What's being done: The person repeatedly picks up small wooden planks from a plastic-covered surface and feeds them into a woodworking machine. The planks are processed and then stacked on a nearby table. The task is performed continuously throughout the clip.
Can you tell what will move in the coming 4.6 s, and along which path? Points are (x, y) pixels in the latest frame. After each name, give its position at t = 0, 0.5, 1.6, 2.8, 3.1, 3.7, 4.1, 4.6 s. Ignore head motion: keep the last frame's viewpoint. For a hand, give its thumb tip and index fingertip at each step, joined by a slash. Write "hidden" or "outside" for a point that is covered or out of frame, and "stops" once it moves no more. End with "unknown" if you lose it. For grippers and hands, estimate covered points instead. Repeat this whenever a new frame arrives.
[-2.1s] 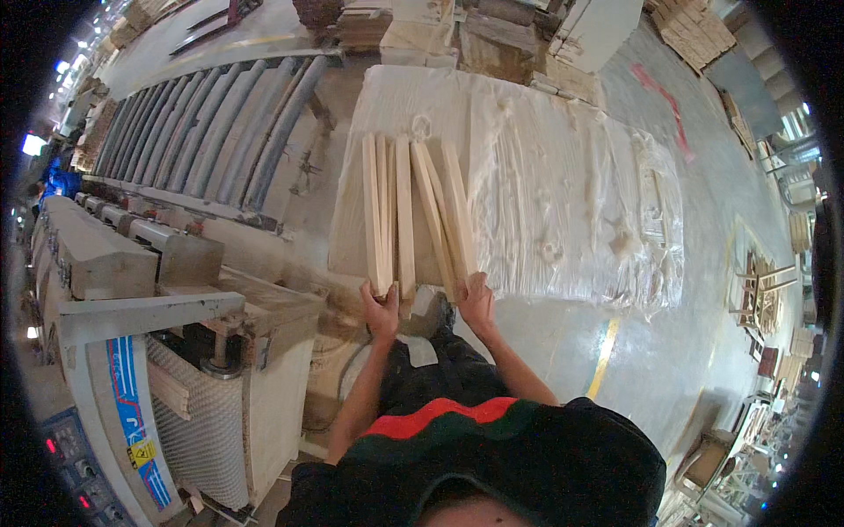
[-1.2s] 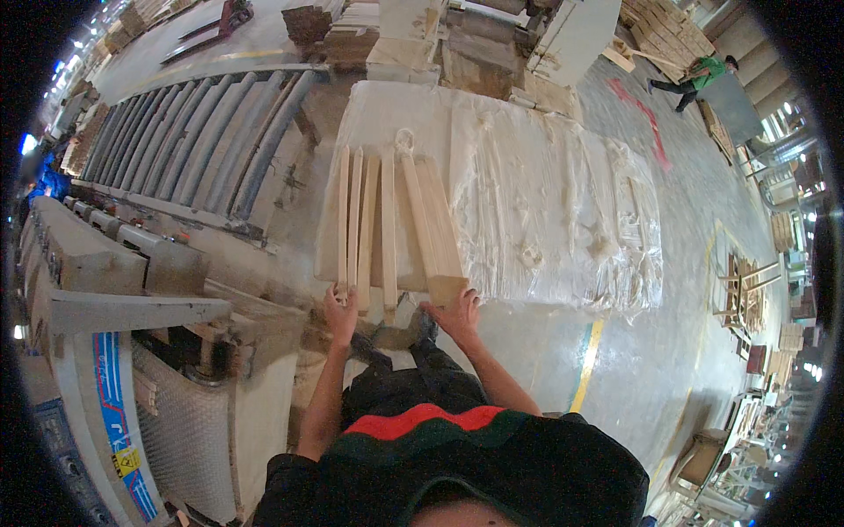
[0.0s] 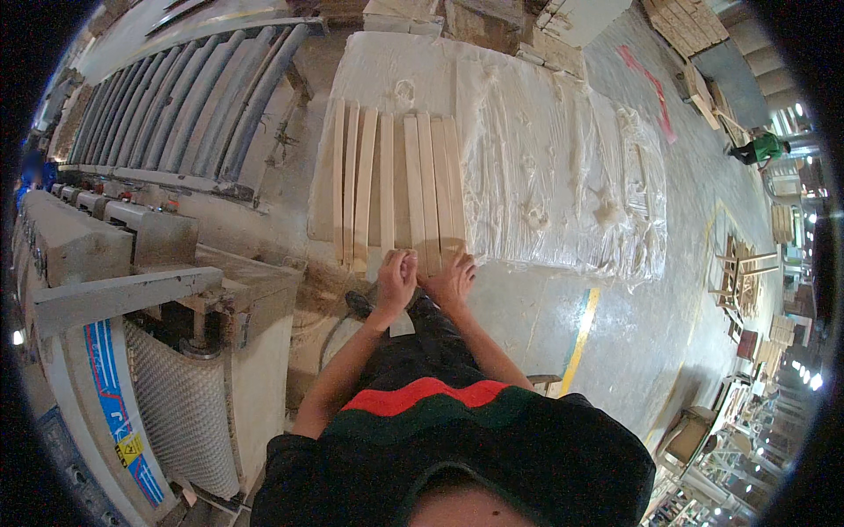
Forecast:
bundle of light wooden slats: (435, 195) (439, 222) (220, 396) (200, 393) (190, 385) (180, 378) (172, 379) (162, 376)
left hand: (414, 258)/(410, 253) (403, 287)/(410, 292) (226, 424)/(225, 393) (212, 409)/(213, 382) (220, 410)/(218, 386) (221, 415)/(223, 388) (210, 422)/(211, 391) (232, 433)/(237, 406)
right hand: (419, 272)/(468, 245) (428, 305)/(475, 273) (279, 438)/(257, 397) (253, 433)/(224, 411) (240, 425)/(216, 412) (226, 417)/(201, 396) (214, 415)/(188, 393) (204, 411)/(181, 386)

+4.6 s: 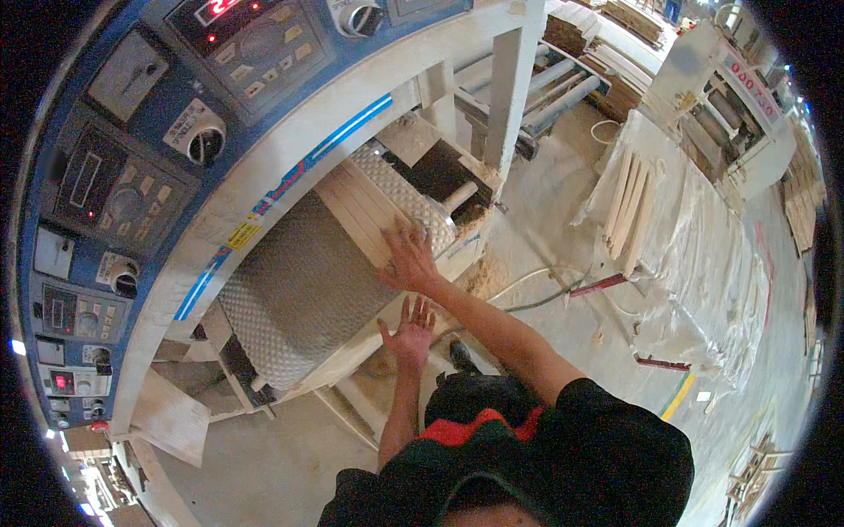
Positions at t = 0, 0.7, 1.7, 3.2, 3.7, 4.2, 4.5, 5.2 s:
bundle of light wooden slats: (359, 207) (344, 193) (344, 193) hidden hidden hidden hidden hidden
bundle of light wooden slats: (628, 207) (628, 207) (629, 208) (635, 221) (598, 252) (417, 257) (373, 234) (369, 221)
left hand: (377, 319)/(409, 298) (541, 254)/(542, 255) (599, 254)/(586, 252) (582, 240)/(602, 255) (557, 267)/(586, 253) (398, 289)/(431, 269) (395, 306)/(433, 277) (393, 284)/(412, 259)
right hand: (379, 272)/(386, 228) (621, 259)/(630, 262) (608, 271)/(607, 271) (603, 283)/(636, 277) (596, 353)/(624, 299) (452, 331)/(481, 271) (412, 303)/(440, 246) (392, 276)/(417, 228)

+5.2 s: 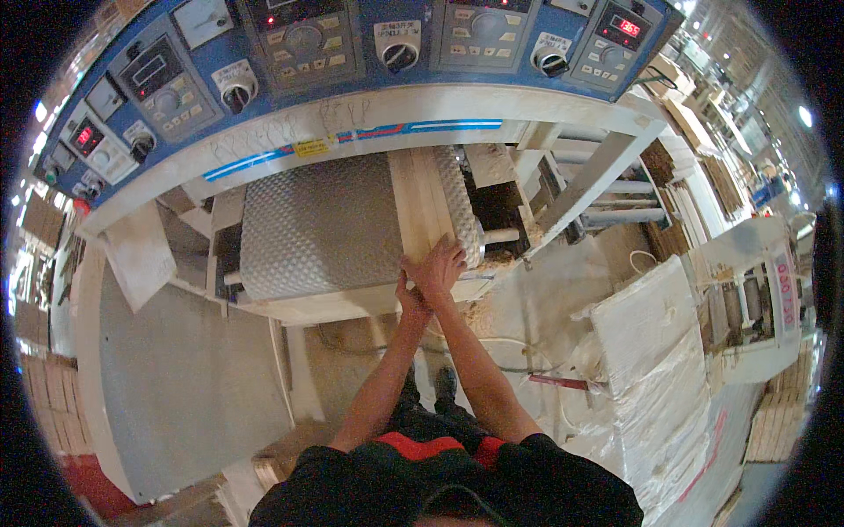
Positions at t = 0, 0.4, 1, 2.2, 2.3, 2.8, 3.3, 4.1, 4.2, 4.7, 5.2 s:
bundle of light wooden slats: (422, 204) (419, 207) (389, 278) hidden hidden hidden hidden hidden hidden hidden hidden
bundle of curved wooden slats: hidden hidden (259, 518) (272, 506) (268, 505) (280, 509) (287, 522) outside outside outside outside
bundle of curved wooden slats: hidden hidden hidden hidden hidden (274, 501) (274, 501) (278, 500) (276, 501) outside (200, 490)
left hand: (401, 269)/(429, 259) (378, 329)/(403, 323) (333, 489)/(337, 474) (299, 500)/(299, 492) (292, 498)/(297, 492) (292, 504)/(312, 500) outside/(310, 522) outside/(305, 520) outside/(303, 522) outside outside/(250, 520)
right hand: (405, 262)/(450, 236) (402, 248)/(440, 218) (361, 461)/(350, 448) (286, 481)/(268, 487) (284, 480)/(266, 486) (299, 495)/(286, 501) (276, 494)/(257, 494) (286, 486)/(269, 492) (284, 488)/(266, 493) (257, 517)/(267, 515) (276, 496)/(241, 447)

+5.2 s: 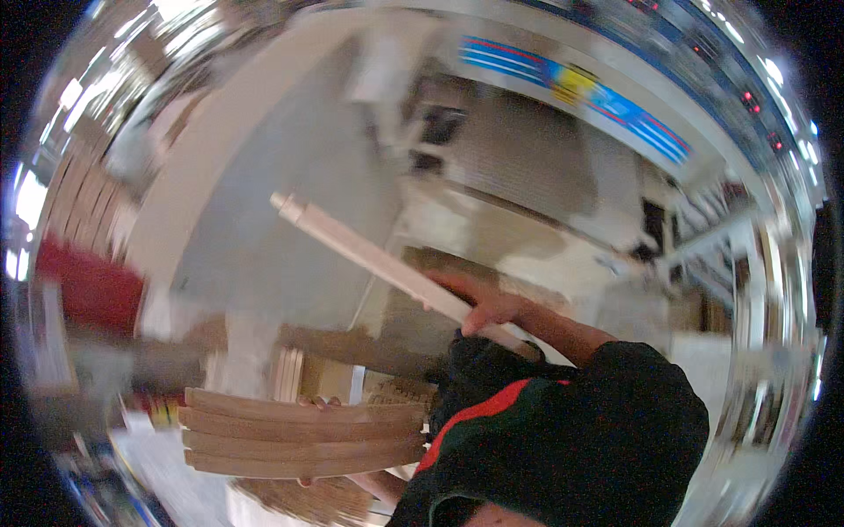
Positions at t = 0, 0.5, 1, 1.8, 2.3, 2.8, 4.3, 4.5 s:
bundle of curved wooden slats: (306, 436) (455, 287) (438, 288) (471, 255) (476, 248) (579, 234) (585, 226) (580, 217)
bundle of curved wooden slats: (402, 274) (616, 223) (608, 173) (613, 159) (630, 146) stops
left hand: (299, 449)/(309, 388) (424, 310)/(457, 267) (415, 296)/(435, 262) (440, 253)/(462, 233) (443, 227)/(472, 216) (565, 208)/(575, 205) (601, 214)/(570, 198) (599, 214)/(566, 182)
right hand: (467, 335)/(418, 274) (586, 216)/(625, 219) (579, 173)/(615, 179) (572, 185)/(602, 179) (560, 223)/(573, 213) (584, 274)/(585, 250) (579, 289)/(557, 283) (582, 278)/(561, 263)

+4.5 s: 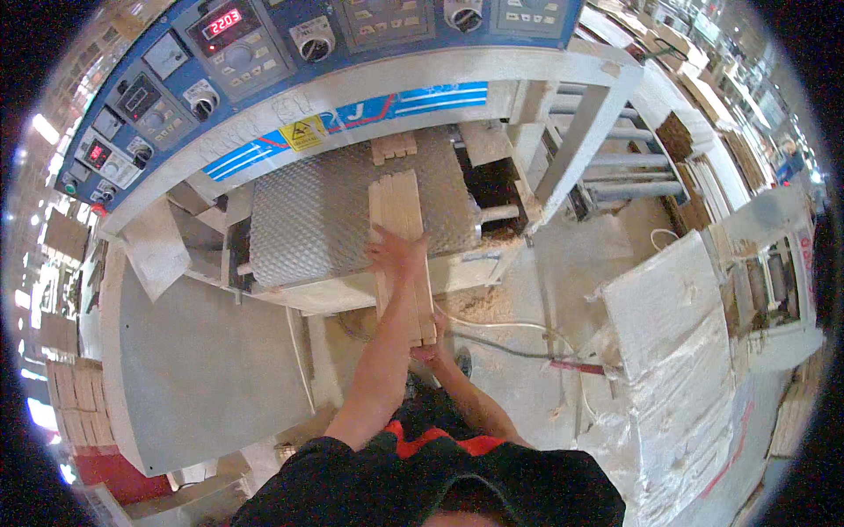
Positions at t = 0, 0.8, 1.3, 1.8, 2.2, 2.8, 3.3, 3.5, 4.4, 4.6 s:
bundle of curved wooden slats: (401, 256) (416, 218) (405, 204) (402, 198) (393, 200) (393, 200) hidden hidden hidden hidden
left hand: (427, 235)/(371, 228) (450, 239)/(400, 223) (440, 233)/(391, 218) (363, 350)/(338, 336) (360, 406)/(339, 405) (362, 468)/(359, 471) (313, 501)/(315, 504) (322, 497)/(326, 500) (323, 478)/(327, 482) (323, 479)/(328, 481)
right hand: (442, 311)/(409, 309) (457, 267)/(420, 260) (444, 257)/(411, 247) (438, 233)/(407, 224) (432, 261)/(406, 274) (384, 415)/(380, 403) (307, 468)/(289, 465) (308, 469)/(291, 471) (313, 473)/(299, 486) (313, 472)/(296, 482)

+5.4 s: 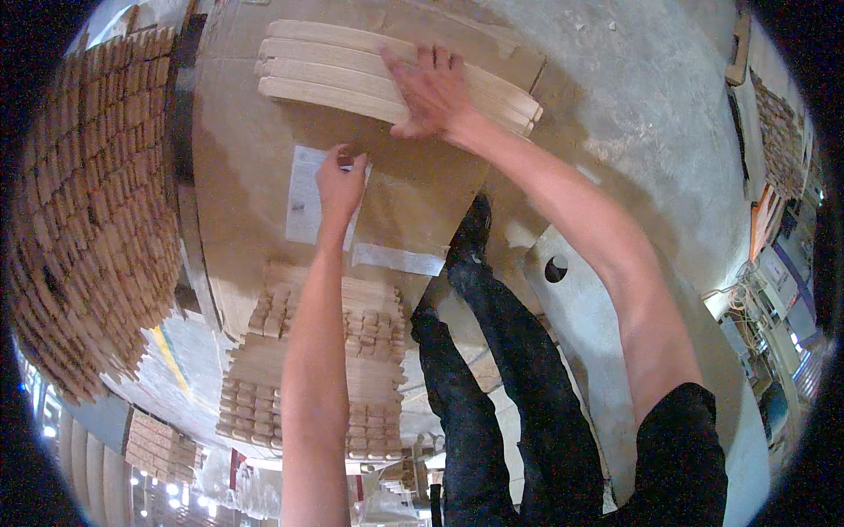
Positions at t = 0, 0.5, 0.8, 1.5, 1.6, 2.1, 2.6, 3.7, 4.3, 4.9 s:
bundle of curved wooden slats: (398, 79) (519, 61) (551, 70) (713, 200) (686, 377) outside outside (545, 508) (548, 518) (554, 516)
bundle of curved wooden slats: hidden (390, 89) (394, 88) (275, 450) outside outside outside outside outside outside
left hand: (363, 156)/(348, 146) (382, 94)/(433, 61) (383, 104)/(447, 65) outside/(252, 405) outside outside outside outside outside outside
right hand: (399, 123)/(385, 47) (489, 27)/outside (551, 14)/(520, 5) (799, 226)/(713, 85) (734, 407)/(700, 311) outside outside (559, 503)/(547, 511) (550, 510)/(544, 516) (557, 511)/(550, 514)

